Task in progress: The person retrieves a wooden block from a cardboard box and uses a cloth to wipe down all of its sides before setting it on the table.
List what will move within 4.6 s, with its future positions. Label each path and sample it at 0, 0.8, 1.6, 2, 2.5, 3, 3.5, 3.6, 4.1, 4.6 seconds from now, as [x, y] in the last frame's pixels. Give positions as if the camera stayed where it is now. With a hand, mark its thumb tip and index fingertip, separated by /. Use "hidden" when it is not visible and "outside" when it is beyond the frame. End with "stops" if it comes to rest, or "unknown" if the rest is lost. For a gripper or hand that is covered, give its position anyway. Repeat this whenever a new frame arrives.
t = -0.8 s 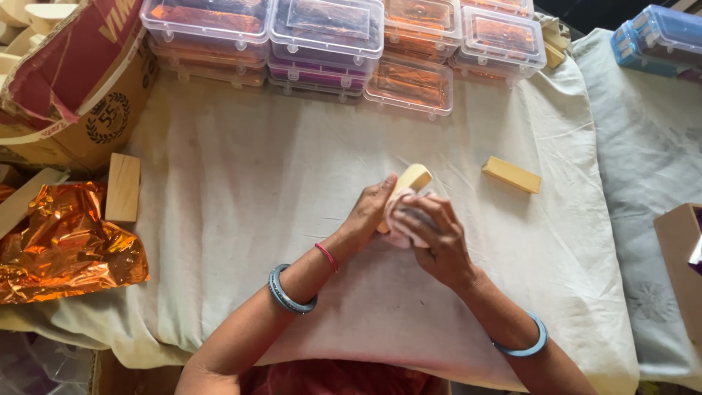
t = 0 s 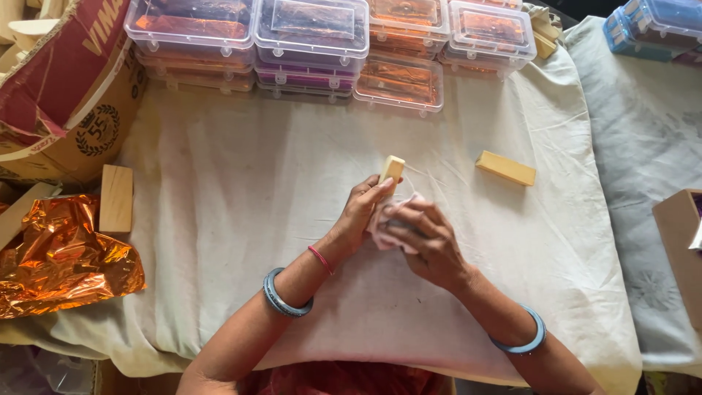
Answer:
curved light wooden block: [387, 184] [379, 190] [375, 196] [377, 193] [374, 198] [397, 209] [407, 216] [405, 209] [398, 207] [392, 206]
pale pink cloth: [395, 223] [393, 225] [391, 224] [386, 228] [401, 218] [423, 201] [433, 210] [431, 204] [414, 206] [418, 203]
left hand: [388, 179]/[401, 182] [380, 171]/[390, 183] [366, 169]/[381, 167] [362, 168]/[376, 168] [362, 166]/[382, 174] [412, 204]/[419, 205] [421, 235]/[420, 197] [416, 220]/[415, 192] [396, 185]/[416, 203] [393, 185]/[409, 190]
right hand: [403, 239]/[383, 231] [400, 240]/[383, 232] [401, 236]/[387, 217] [389, 252]/[368, 241] [401, 229]/[394, 215] [430, 210]/[423, 180] [440, 190]/[436, 185] [442, 188]/[440, 181] [413, 204]/[425, 177] [426, 204]/[427, 185]

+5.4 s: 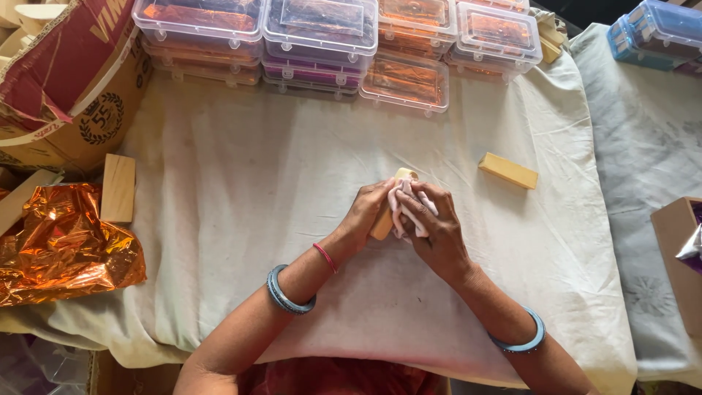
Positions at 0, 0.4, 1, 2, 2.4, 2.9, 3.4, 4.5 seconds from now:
curved light wooden block: [391, 206] [388, 191] [379, 192] [389, 194] [379, 187] [389, 195] [398, 210] [372, 194]
pale pink cloth: [409, 210] [391, 229] [401, 223] [401, 226] [393, 229] [404, 227] [428, 202] [395, 233]
left hand: [392, 178]/[410, 189] [380, 172]/[392, 180] [372, 167]/[386, 173] [381, 174]/[394, 183] [368, 168]/[383, 161] [386, 171]/[398, 184] [406, 190]/[416, 199] [368, 164]/[379, 175]
right hand: [398, 223]/[396, 197] [390, 240]/[376, 227] [393, 233]/[386, 220] [396, 237]/[388, 221] [389, 246]/[374, 237] [396, 236]/[389, 226] [428, 207]/[424, 184] [392, 244]/[384, 214]

